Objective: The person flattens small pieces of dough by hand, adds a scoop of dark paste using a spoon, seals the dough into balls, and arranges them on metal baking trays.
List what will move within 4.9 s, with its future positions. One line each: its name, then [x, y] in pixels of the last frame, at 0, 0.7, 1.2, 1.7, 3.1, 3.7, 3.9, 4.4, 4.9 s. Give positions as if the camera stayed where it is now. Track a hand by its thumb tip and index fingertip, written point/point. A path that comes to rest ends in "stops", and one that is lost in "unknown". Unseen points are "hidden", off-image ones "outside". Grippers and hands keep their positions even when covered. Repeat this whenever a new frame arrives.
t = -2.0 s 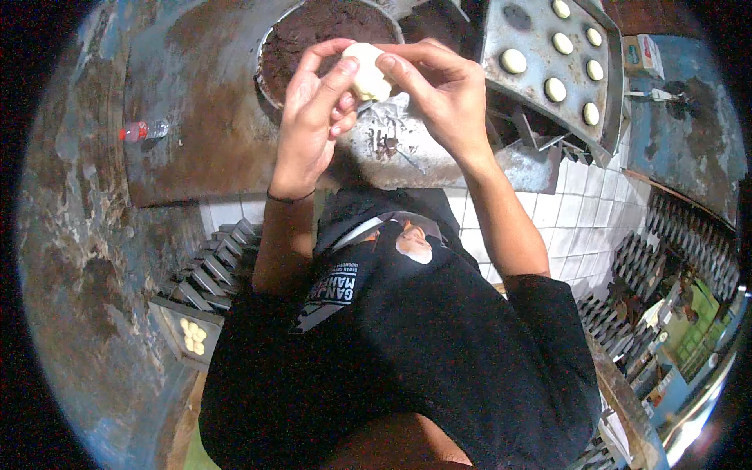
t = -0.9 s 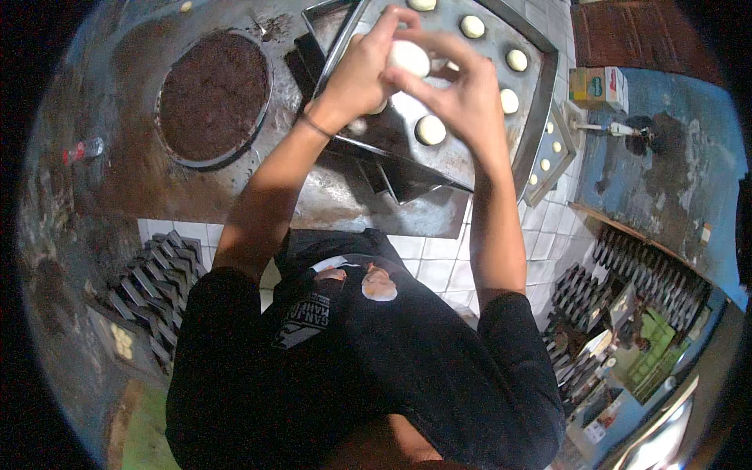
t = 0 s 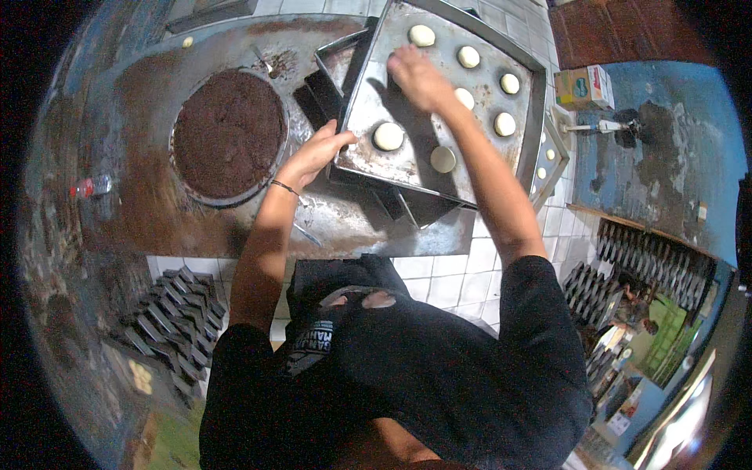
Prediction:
square metal baking tray: [444, 103] [516, 147] [556, 166] [527, 154] [527, 184] stops
metal spoon: [305, 233] [305, 233] [305, 233] [305, 233] [305, 233] [305, 233] [305, 233] [298, 221] [238, 186]
pale dough ball: hidden [477, 119] [532, 152] [501, 143] [517, 169] [517, 169] [517, 169] hidden hidden
pale dough ball: hidden hidden [388, 124] [388, 124] [417, 188] [353, 196] [316, 191] [232, 225] [185, 216]
left hand: [353, 136]/[349, 123] [431, 209]/[433, 192] [507, 244]/[505, 225] [487, 249]/[481, 229] [414, 181]/[420, 187] [318, 212]/[329, 228] [258, 211]/[269, 198] [232, 241]/[212, 219] [182, 227]/[175, 218]
right hand: [391, 66]/[399, 49] [526, 263]/[504, 243] [549, 212]/[548, 213] [519, 195]/[521, 197] [419, 213]/[422, 203] [346, 208]/[340, 207] [291, 223]/[279, 226] [312, 229]/[316, 221] [254, 189]/[247, 180]

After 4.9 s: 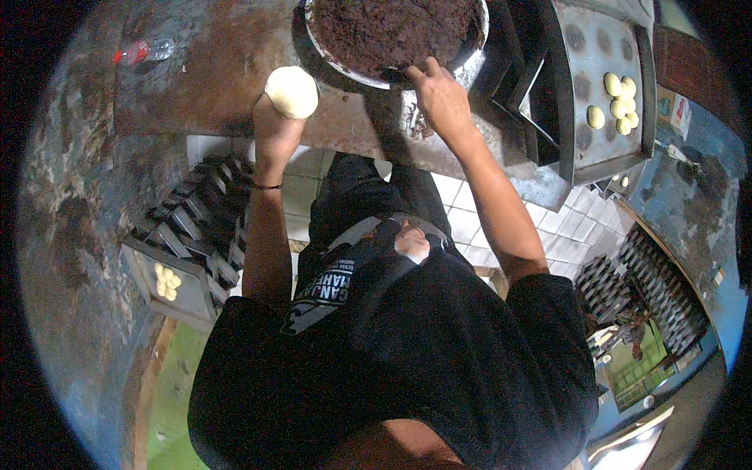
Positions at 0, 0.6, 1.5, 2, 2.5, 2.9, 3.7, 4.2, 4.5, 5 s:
metal spoon: [405, 74] [395, 74] [449, 115] [457, 126] [465, 135] [469, 142] stops
pale dough ball: [291, 92] [299, 82] [382, 77] [467, 118] [477, 105] [451, 94] [514, 81] [603, 152] [601, 122] hidden
left hand: [305, 102]/[295, 89] [317, 86]/[305, 72] [421, 87]/[404, 74] [493, 149]/[488, 120] [505, 128]/[510, 117] [462, 108]/[476, 94] [598, 143]/[591, 94] [636, 190]/[667, 157] [609, 135]/[622, 110] [496, 95]/[480, 38]
right hand: [425, 84]/[414, 71] [411, 82]/[401, 70] [466, 138]/[463, 123] [496, 170]/[505, 114] [515, 191]/[548, 126] [483, 140]/[497, 106] [540, 157]/[545, 111] [596, 211]/[603, 179] [613, 144]/[622, 122] [551, 87]/[576, 66]

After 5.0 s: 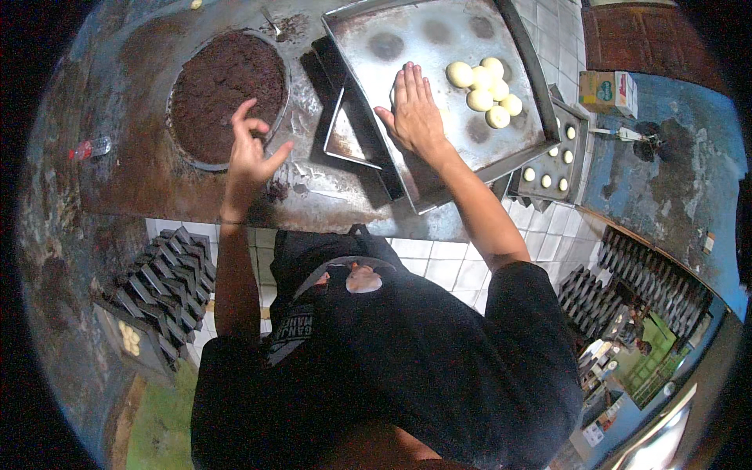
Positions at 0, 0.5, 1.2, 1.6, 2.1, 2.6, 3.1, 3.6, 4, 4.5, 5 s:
metal spoon: [315, 192] [315, 192] [315, 192] [315, 192] [315, 192] [283, 170] [254, 144] [192, 162] [211, 170] [286, 182] [306, 200]
pale dough ball: hidden hidden [337, 143] [218, 159] [205, 193] [165, 188] [157, 190] [173, 173] [173, 169] [194, 178] [176, 202]
left hand: [288, 146]/[254, 102] [313, 141]/[281, 94] [312, 109]/[339, 130] [163, 133]/[198, 135] [218, 214]/[200, 164] [174, 195]/[170, 186] [172, 192]/[169, 186] [186, 179]/[176, 163] [184, 175]/[176, 157] [203, 191]/[201, 171] [181, 218]/[188, 191]
right hand: [378, 108]/[405, 73] [389, 80]/[405, 60] [339, 157]/[345, 140] [208, 125]/[219, 127] [175, 160]/[199, 156] [292, 190]/[290, 180] [258, 149]/[251, 141] [196, 171]/[182, 165] [218, 205]/[179, 179] [265, 197]/[276, 174] [177, 215]/[185, 192]

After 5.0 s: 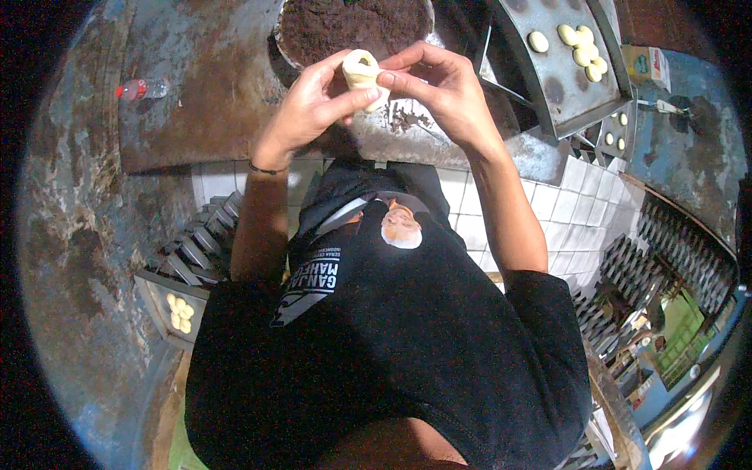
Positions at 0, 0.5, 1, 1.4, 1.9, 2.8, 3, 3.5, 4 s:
pale dough ball: [364, 78] [361, 65] [406, 45] [472, 13] [608, 52] [511, 2] [506, 6] [514, 2] [514, 2]
left hand: [377, 93]/[379, 71] [345, 53]/[370, 43] [384, 35]/[401, 39] [499, 14]/outside [612, 78]/[604, 27] [507, 15]/outside [478, 34]/outside [496, 47]/outside [506, 58]/[490, 17]
right hand: [384, 83]/[385, 66] [377, 74]/[373, 44] [398, 68]/[399, 16] [477, 41]/[467, 23] [573, 86]/[560, 53] [503, 10]/outside [489, 13]/outside outside [556, 33]/[555, 29]

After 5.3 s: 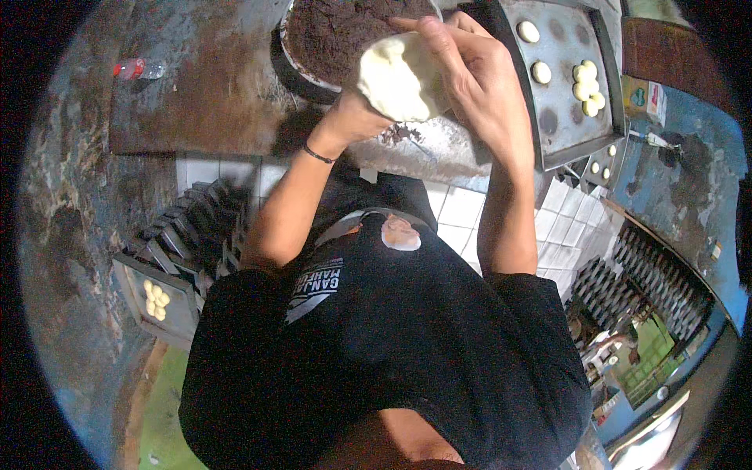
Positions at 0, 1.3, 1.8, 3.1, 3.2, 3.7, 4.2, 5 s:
metal spoon: [421, 145] [394, 72] [358, 74] [414, 148] stops
pale dough ball: [402, 78] [270, 101] [307, 85] [352, 94] [346, 101] [341, 91] [340, 76] [407, 79]
left hand: [411, 107]/[401, 55] [297, 107]/[288, 93] [334, 99]/[316, 76] [363, 122]/[365, 85] [363, 127]/[368, 91] [342, 82]/[358, 72] [348, 74]/[356, 61] [403, 63]/[415, 58]
right hand: [420, 34]/[415, 35] [407, 75]/[401, 70] [385, 78]/[367, 70] [357, 119]/[365, 77] [363, 106]/[369, 82] [342, 118]/[333, 60] [362, 96]/[361, 43] [417, 111]/[418, 59]

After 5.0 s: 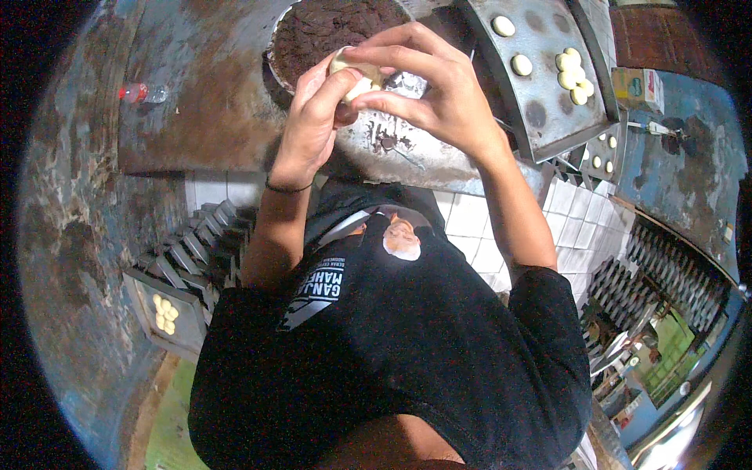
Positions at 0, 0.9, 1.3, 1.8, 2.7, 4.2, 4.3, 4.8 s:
pale dough ball: [356, 78] [503, 58] [563, 91] [559, 106] [537, 116] stops
pale dough ball: [578, 96] [578, 96] [578, 96] [578, 96] [578, 96] [488, 66] [476, 72] [380, 110]
left hand: [354, 65]/[367, 59] [553, 68]/[541, 43] [602, 124]/[605, 96] [572, 119]/[580, 87] [518, 122]/[522, 73] [463, 13]/[490, 36] [459, 18]/[479, 40] [394, 130]/[387, 97]
right hand: [365, 103]/[358, 56] [522, 88]/[519, 67] [574, 106]/[562, 87] [583, 129]/[586, 109] [550, 104]/[547, 95] [502, 38]/[498, 42] [491, 29]/[483, 35] [409, 104]/[416, 111]

